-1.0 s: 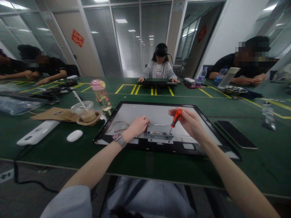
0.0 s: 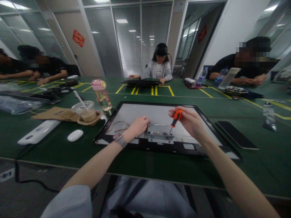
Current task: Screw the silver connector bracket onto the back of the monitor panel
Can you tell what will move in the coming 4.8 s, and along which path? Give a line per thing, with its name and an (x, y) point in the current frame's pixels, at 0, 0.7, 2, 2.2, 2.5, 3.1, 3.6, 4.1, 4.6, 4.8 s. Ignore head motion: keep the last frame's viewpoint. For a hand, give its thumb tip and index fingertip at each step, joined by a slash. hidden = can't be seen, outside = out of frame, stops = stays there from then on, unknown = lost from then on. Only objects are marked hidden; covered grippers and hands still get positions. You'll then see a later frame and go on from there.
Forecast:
right hand: (181, 111)/(175, 109) (177, 114)/(175, 110) (181, 111)/(177, 110) (182, 112)/(180, 114) (182, 110)/(178, 112) (182, 112)/(180, 114) (183, 113)/(180, 115) (181, 113)/(178, 112) stops

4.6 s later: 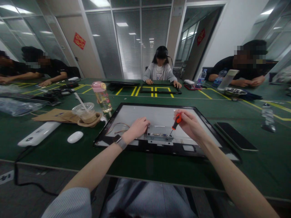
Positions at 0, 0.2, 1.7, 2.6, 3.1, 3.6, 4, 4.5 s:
right hand: (181, 114)/(177, 113) (181, 113)/(177, 112) (182, 114)/(180, 114) (178, 118)/(183, 117) (182, 114)/(178, 113) (181, 115)/(178, 112) (182, 115)/(180, 116) (184, 113)/(179, 114)

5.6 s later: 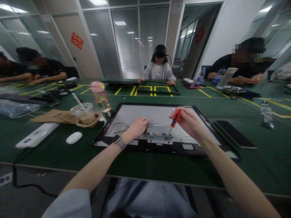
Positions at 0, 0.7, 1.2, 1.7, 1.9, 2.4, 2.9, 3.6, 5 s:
right hand: (181, 111)/(176, 110) (181, 111)/(176, 109) (182, 113)/(180, 114) (181, 114)/(180, 119) (181, 111)/(176, 110) (179, 113)/(174, 110) (180, 114)/(175, 110) (178, 112)/(172, 106) (177, 116)/(175, 113)

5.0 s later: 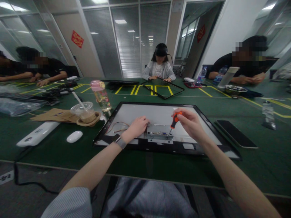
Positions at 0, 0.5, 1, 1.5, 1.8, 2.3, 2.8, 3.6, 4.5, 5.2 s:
right hand: (177, 116)/(175, 113) (177, 114)/(176, 112) (180, 112)/(175, 110) (180, 111)/(176, 110) (180, 113)/(178, 114) (181, 113)/(175, 113) (180, 112)/(173, 109) (180, 115)/(173, 112) (176, 116)/(178, 113) (181, 111)/(176, 111)

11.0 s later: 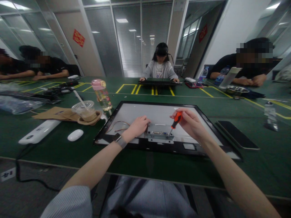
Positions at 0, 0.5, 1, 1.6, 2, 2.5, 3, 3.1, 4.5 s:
right hand: (182, 113)/(177, 112) (181, 114)/(175, 113) (178, 117)/(178, 116) (179, 115)/(176, 112) (180, 113)/(176, 110) stops

